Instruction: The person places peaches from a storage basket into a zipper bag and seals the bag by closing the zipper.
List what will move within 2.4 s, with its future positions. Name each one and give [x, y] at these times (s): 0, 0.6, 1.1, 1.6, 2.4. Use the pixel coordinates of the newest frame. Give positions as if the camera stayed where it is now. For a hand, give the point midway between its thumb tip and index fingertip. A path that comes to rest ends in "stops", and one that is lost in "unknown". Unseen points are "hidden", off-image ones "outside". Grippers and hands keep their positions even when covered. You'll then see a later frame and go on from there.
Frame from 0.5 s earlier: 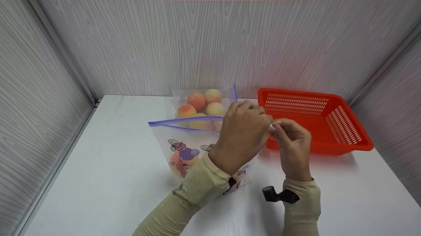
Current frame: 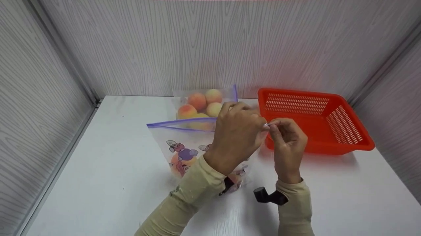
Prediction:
cartoon-printed zipper bag of peaches: [204, 155] [210, 158] stops
left hand: [261, 122] [244, 122] [221, 123] [188, 123] [159, 121]

